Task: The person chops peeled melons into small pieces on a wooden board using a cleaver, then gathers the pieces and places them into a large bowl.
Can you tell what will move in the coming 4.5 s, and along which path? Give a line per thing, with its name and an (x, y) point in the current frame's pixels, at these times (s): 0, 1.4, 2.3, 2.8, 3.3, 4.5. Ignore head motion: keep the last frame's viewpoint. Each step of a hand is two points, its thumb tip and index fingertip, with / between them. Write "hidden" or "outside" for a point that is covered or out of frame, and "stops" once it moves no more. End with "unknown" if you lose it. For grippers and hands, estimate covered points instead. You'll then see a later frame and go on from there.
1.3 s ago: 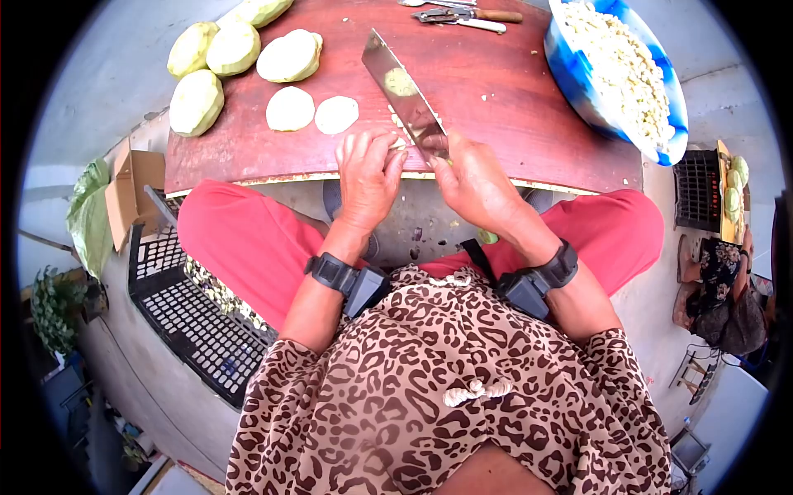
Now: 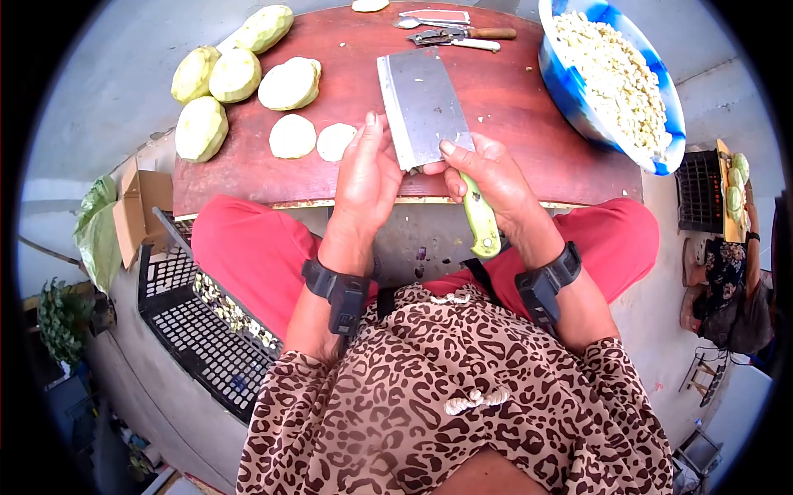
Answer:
cleaver with green handle: (428, 111) (475, 114) (429, 144) (477, 117) (657, 65) (437, 169)
pile of chopped melon pieces: hidden (418, 147) (411, 126) (459, 92) (655, 44) hidden
left hand: (368, 112)/(403, 109) (389, 106)/(406, 108) (429, 123)/(399, 104) (475, 62)/(453, 45) (422, 29)/(444, 30) (307, 131)/(304, 127)
right hand: (443, 144)/(432, 150) (481, 154)/(479, 157) (418, 196)/(419, 192) (472, 158)/(464, 157) (658, 109)/(646, 106) (486, 216)/(482, 201)

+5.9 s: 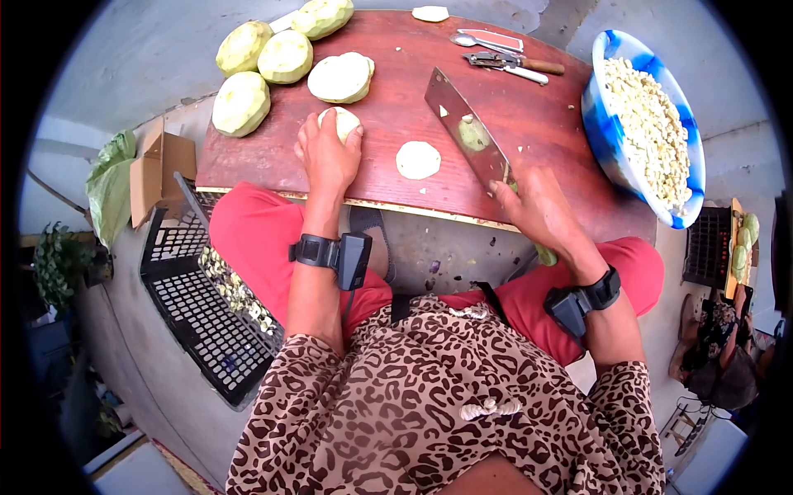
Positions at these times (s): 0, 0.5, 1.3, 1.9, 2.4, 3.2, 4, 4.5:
thin round melon slice: (418, 160) (426, 159) (373, 138) (368, 136) (426, 162) (428, 166) (442, 158) (442, 160)
thick round melon slice: (341, 125) (359, 134) (365, 141) (369, 146) (427, 173) (429, 176) (442, 168) (442, 171)
left hand: (360, 132)/(335, 113) (425, 168)/(421, 142) (384, 151)/(381, 118) (369, 152)/(359, 112) (430, 181)/(404, 138) (423, 190)/(415, 142) (434, 182)/(425, 138) (433, 183)/(427, 141)
right hand: (497, 186)/(510, 183) (501, 186)/(513, 180) (505, 186)/(516, 181) (505, 187)/(516, 180) (505, 188)/(517, 182) (504, 190)/(516, 188) (505, 196)/(515, 190) (499, 204)/(511, 197)

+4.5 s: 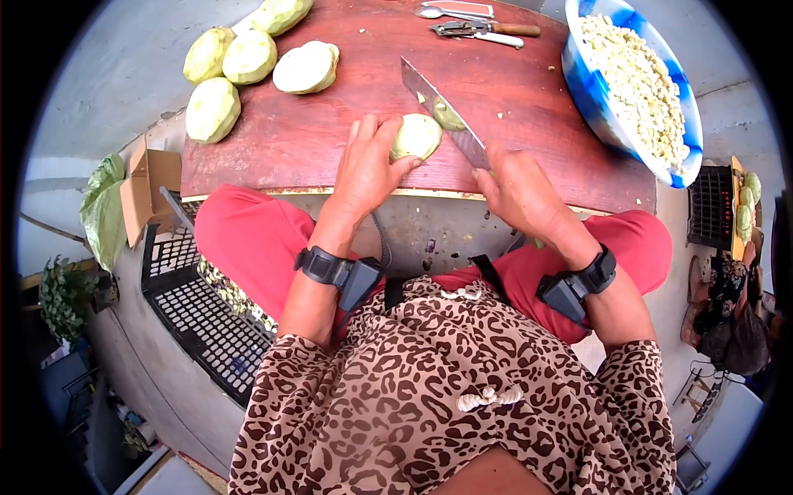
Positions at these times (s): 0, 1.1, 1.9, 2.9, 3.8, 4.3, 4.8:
cleaver with green handle: (445, 114) (673, 125) (692, 269) (436, 88) (436, 96) stops
left hand: (412, 161)/(400, 119) (424, 153)/(421, 121) (419, 157)/(413, 117) (426, 165)/(417, 116) (434, 163)/(416, 117) (436, 163)/(418, 119) (428, 156)/(419, 120)
right hand: (482, 175)/(494, 167) (670, 201)/(683, 178) (666, 314)/(675, 300) (467, 166)/(471, 140) (482, 168)/(481, 153) (469, 168)/(482, 155) (471, 165)/(476, 145)

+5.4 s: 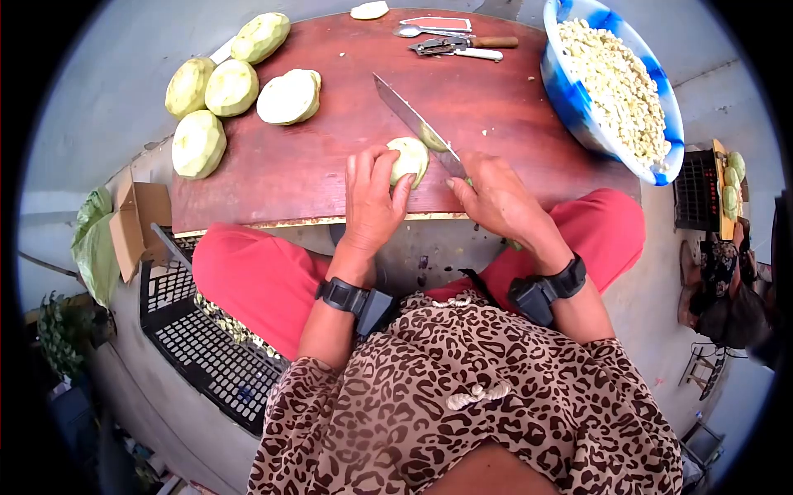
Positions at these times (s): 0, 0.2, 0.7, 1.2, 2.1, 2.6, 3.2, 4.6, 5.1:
cleaver with green handle: (420, 126) (416, 127) (413, 126) (406, 127) (406, 127) (400, 136) (398, 131) (403, 143) (392, 129)
right hand: (455, 183)/(464, 174) (454, 186)/(461, 176) (453, 187)/(459, 173) (450, 187)/(452, 171) (453, 184)/(456, 168) (453, 191)/(459, 180) (451, 187)/(454, 182) (452, 199)/(462, 190) (437, 186)/(445, 177)

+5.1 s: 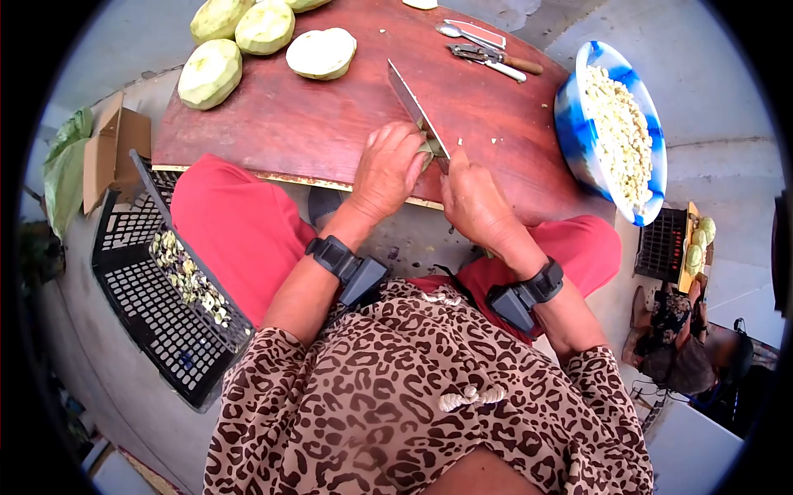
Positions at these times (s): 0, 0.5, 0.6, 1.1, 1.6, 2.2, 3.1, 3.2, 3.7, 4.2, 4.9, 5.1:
cleaver with green handle: (418, 111) (427, 118) (426, 124) (419, 119) (426, 105) (423, 127) (418, 123) (420, 127) (406, 112) (418, 119) (404, 120) (402, 115)
left hand: (422, 157)/(424, 137) (414, 165)/(420, 138) (414, 166)/(422, 140) (414, 165)/(421, 140) (413, 165)/(415, 137) (412, 165)/(416, 140) (411, 168)/(412, 141) (411, 168)/(412, 142) (411, 167)/(414, 139) (410, 166)/(406, 142) stops
right hand: (445, 176)/(455, 171) (458, 189)/(468, 183) (457, 191)/(470, 184) (452, 183)/(459, 178) (453, 180)/(462, 174) (459, 191)/(467, 188) (451, 193)/(460, 187) (455, 194)/(462, 190) (436, 181)/(444, 173) (447, 192)/(458, 180) (440, 182)/(446, 175) (431, 184)/(439, 175)

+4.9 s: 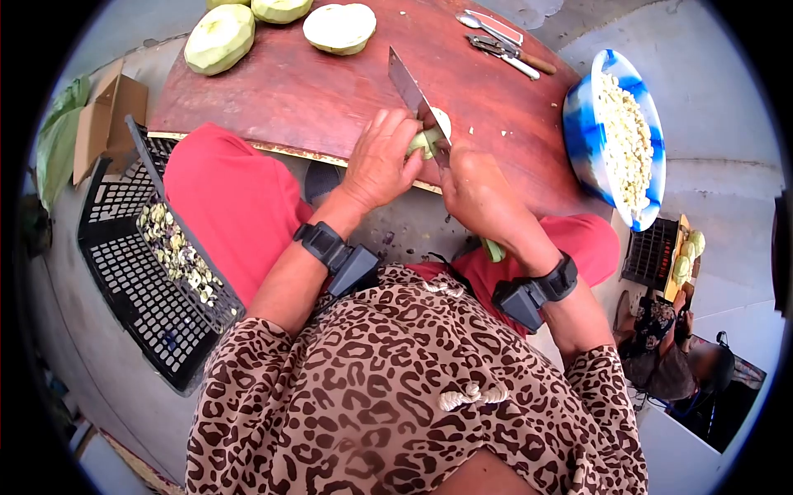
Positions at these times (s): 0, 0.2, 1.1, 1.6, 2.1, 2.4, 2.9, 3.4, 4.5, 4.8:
thin round melon slice: (423, 139) (424, 138) (422, 139) (422, 138) (418, 140) (416, 140) (433, 129) stops
left hand: (416, 151)/(419, 127) (417, 152)/(419, 127) (412, 151)/(414, 130) (409, 151)/(414, 129) (408, 151)/(410, 131) (408, 151)/(409, 133) (407, 150)/(409, 133) (408, 150)/(410, 133) (400, 148)/(404, 136) (399, 147)/(404, 134)
right hand: (450, 170)/(456, 163) (439, 171)/(448, 162) (453, 177)/(460, 173) (437, 174)/(447, 164) (447, 181)/(453, 166) (446, 179)/(453, 173) (435, 177)/(446, 169) (438, 169)/(445, 157) (437, 173)/(445, 167) (430, 176)/(438, 169)

